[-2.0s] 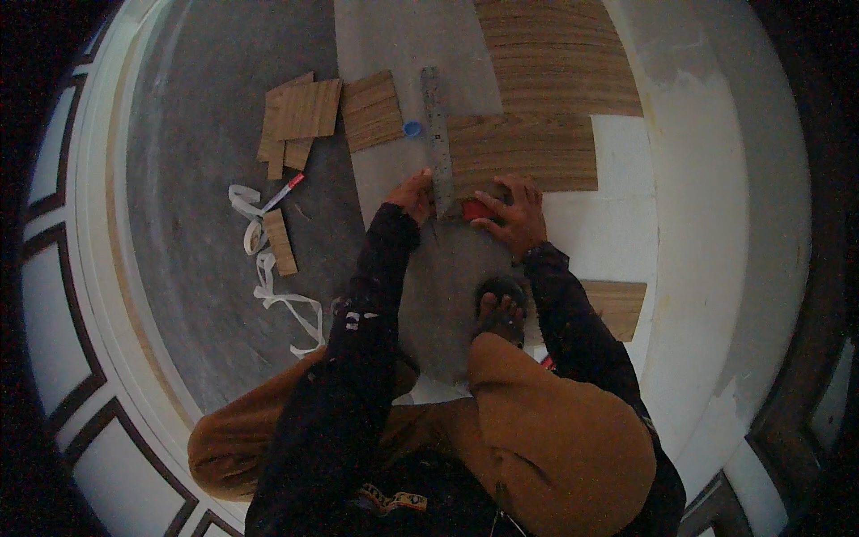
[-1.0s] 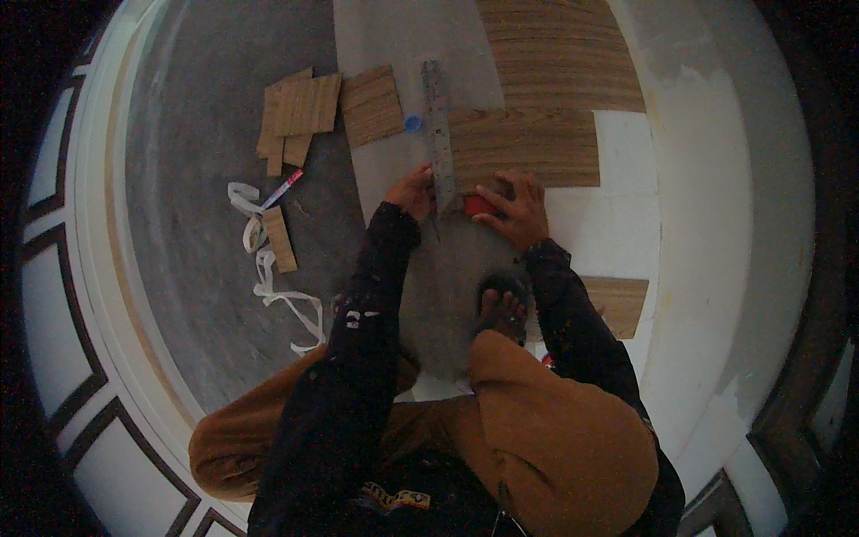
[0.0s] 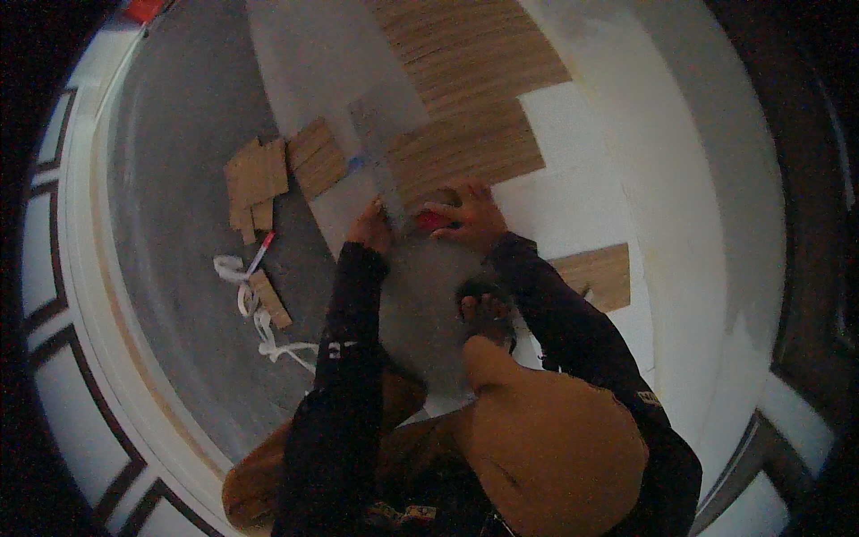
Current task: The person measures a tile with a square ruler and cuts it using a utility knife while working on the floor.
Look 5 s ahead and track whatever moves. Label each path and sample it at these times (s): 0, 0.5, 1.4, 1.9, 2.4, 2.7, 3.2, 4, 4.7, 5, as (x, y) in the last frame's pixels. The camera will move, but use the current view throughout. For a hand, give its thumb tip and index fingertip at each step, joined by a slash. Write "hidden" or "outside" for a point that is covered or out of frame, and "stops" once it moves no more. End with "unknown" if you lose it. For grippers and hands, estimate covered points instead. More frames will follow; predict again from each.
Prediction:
metal try square with red handle: (381, 175) (377, 198) (433, 247) (481, 170) (542, 256) (535, 261) (529, 272) (505, 277) (506, 274) (512, 273)
wood-grain vinyl tile: (464, 150) (452, 165) (418, 200) (421, 193) (443, 178) (450, 176) (452, 179) (483, 156) (496, 148) (503, 150)
left hand: (381, 200)/(392, 194) (368, 220)/(374, 216) (352, 256)/(344, 240) (358, 247)/(349, 234) (365, 218)/(360, 209) (376, 228)/(371, 217) (383, 226)/(377, 219) (418, 187)/(413, 182) (434, 188)/(423, 180) (429, 186)/(429, 181)
right hand: (436, 235)/(428, 206) (425, 246)/(413, 228) (423, 260)/(426, 235) (496, 238)/(500, 218) (579, 306)/(576, 292) (559, 320)/(566, 302) (534, 336)/(531, 334) (512, 340)/(509, 341) (512, 338)/(507, 339) (518, 335)/(511, 337)

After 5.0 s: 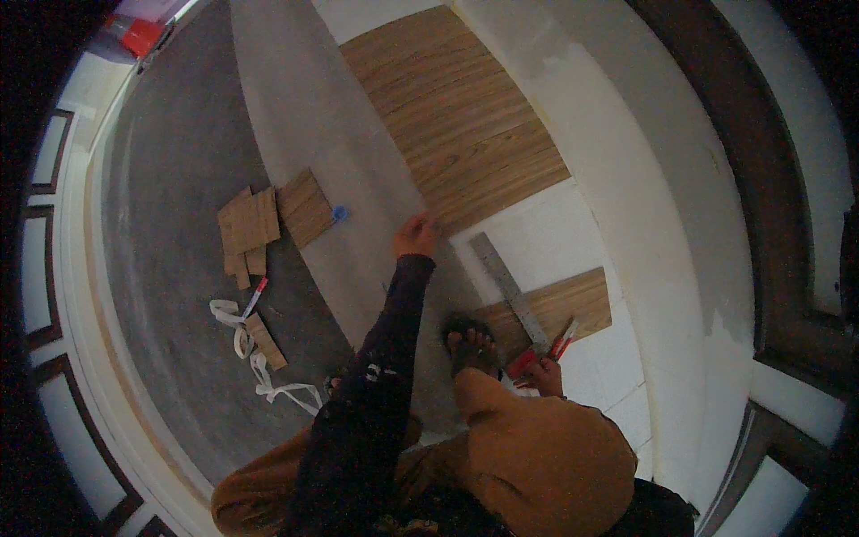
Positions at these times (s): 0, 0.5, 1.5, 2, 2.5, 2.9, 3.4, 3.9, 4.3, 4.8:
metal try square with red handle: (517, 299) (518, 302) (498, 294) (513, 302) (513, 300) (517, 299) (513, 295) (517, 302) stops
wood-grain vinyl tile: (497, 177) (498, 181) (474, 173) (496, 185) (494, 184) (495, 181) (490, 179) (498, 184) stops
left hand: (427, 219)/(425, 215) (428, 216)/(430, 213) (403, 223)/(404, 211) (421, 223)/(423, 218) (421, 227)/(424, 217) (423, 228)/(425, 219) (413, 219)/(420, 213) (416, 222)/(420, 217) (423, 214)/(425, 211) (431, 212)/(423, 208)
right hand: (529, 361)/(522, 364) (531, 360)/(524, 362) (516, 356)/(508, 353) (526, 360)/(520, 359) (527, 361)/(522, 363) (531, 358)/(524, 357) (525, 355)/(522, 355) (524, 361)/(523, 363) stops

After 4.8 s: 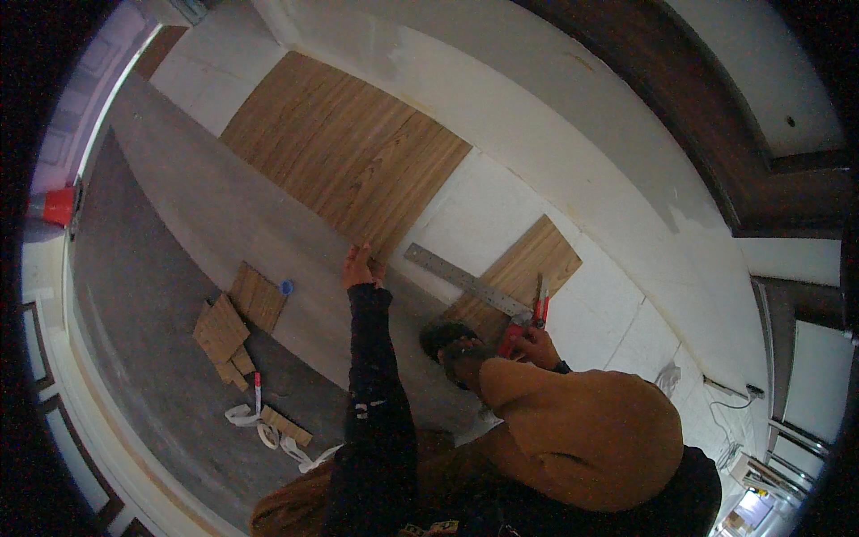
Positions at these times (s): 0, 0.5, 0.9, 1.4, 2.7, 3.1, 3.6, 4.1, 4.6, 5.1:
left hand: (363, 245)/(357, 243) (363, 241)/(352, 244) (361, 253)/(352, 252) (374, 248)/(367, 251) (395, 257)/(361, 243) (386, 255)/(356, 246) (395, 257)/(358, 240) (372, 272)/(360, 241) (368, 269)/(361, 241) (354, 274)/(346, 247)

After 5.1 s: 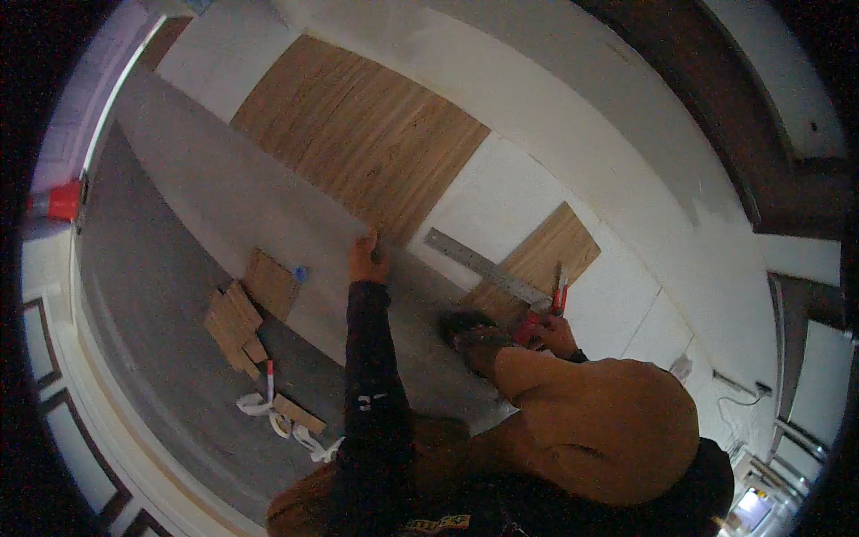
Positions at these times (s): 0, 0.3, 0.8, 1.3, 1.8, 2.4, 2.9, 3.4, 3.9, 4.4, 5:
metal try square with red handle: (497, 275) (508, 273) (510, 252) (471, 129) (469, 114) (460, 107) (464, 116) (471, 135) (458, 115) (472, 121) (518, 272)
wood-grain vinyl tile: (427, 169) (441, 173) (425, 167) (429, 177) (428, 181) (419, 174) (423, 179) (436, 181) (425, 181) (435, 187) (415, 174)
left hand: (382, 255)/(375, 227) (396, 254)/(388, 229) (379, 252)/(374, 224) (388, 259)/(381, 225) (386, 261)/(371, 234) (377, 256)/(366, 228) (380, 258)/(371, 232) (394, 259)/(382, 232) (388, 259)/(373, 235) (395, 262)/(381, 239) (362, 237)/(365, 233)
right hand: (531, 327)/(531, 327) (541, 327)/(541, 327) (552, 315)/(545, 311) (501, 170)/(494, 173) (489, 152)/(484, 158) (479, 145)/(474, 153) (480, 153)/(478, 169) (488, 180)/(486, 190) (483, 156)/(483, 166) (494, 163)/(492, 174) (570, 298)/(557, 293)

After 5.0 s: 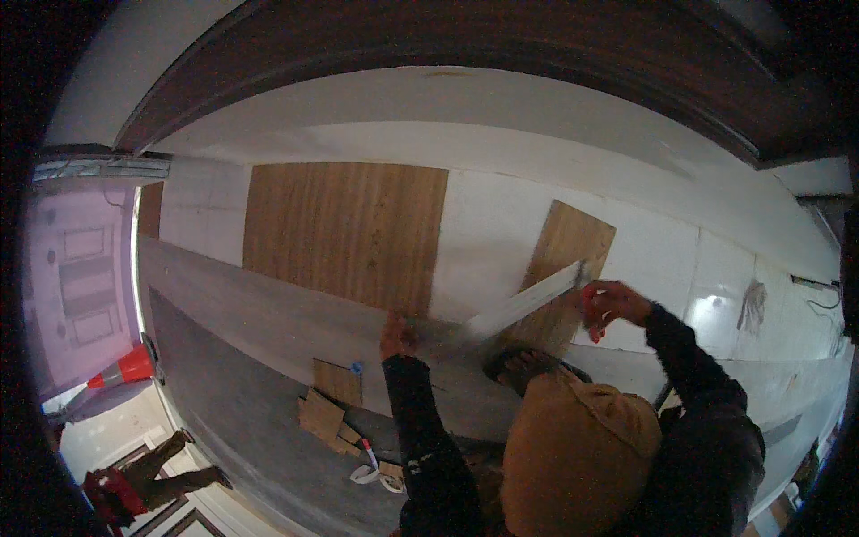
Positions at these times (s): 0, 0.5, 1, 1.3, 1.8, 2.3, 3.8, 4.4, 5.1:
metal try square with red handle: (534, 298) (626, 253) (618, 254) (602, 247) (598, 245) (611, 246) (602, 244) (602, 239) (577, 214)
wood-grain vinyl tile: (416, 240) (430, 239) (421, 238) (418, 240) (423, 240) (439, 241) (423, 240) (410, 251) (440, 326)
left hand: (396, 317)/(400, 310) (405, 310)/(407, 304) (396, 309)/(405, 308) (401, 317)/(407, 319) (395, 312)/(404, 311) (411, 307)/(415, 301) (400, 294)/(397, 287) (391, 314)/(393, 297) (427, 388)/(426, 383)
right hand: (593, 302)/(582, 298) (663, 295)/(657, 295) (611, 300)/(621, 300) (618, 274)/(625, 253) (628, 269)/(628, 252) (636, 268)/(643, 252) (625, 269)/(634, 249) (627, 259)/(634, 245) (597, 242)/(593, 214)

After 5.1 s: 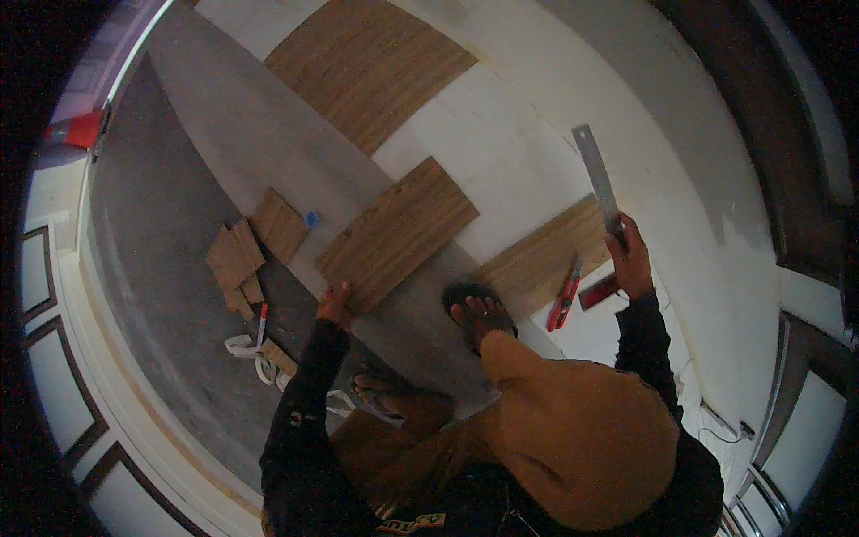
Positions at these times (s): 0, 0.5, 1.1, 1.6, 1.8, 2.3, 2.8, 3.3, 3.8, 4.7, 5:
metal try square with red handle: (607, 204) (494, 159) (416, 163) (431, 183) (448, 188) (448, 190) (449, 189) (448, 186) (444, 186) stops
red utility knife: (564, 297) (564, 297) (564, 297) (557, 298) (573, 288) (505, 226) (503, 228) (501, 226) stops
left hand: (350, 287)/(347, 283) (350, 286)/(335, 275) (460, 272)/(447, 240) (452, 252)/(436, 227) (474, 255)/(453, 223) (464, 261)/(449, 232) (467, 261)/(451, 239) (459, 261)/(446, 236) (461, 261)/(450, 239) (464, 259)/(451, 237) (467, 255)/(455, 235)
right hand: (610, 236)/(618, 213) (499, 185)/(506, 164) (436, 193)/(443, 170) (554, 285)/(575, 267) (564, 289)/(578, 276) (491, 235)/(503, 213) (487, 237)/(498, 216) (486, 237)/(496, 214) (483, 236)/(495, 215) (484, 233)/(492, 214) (486, 229)/(495, 212)

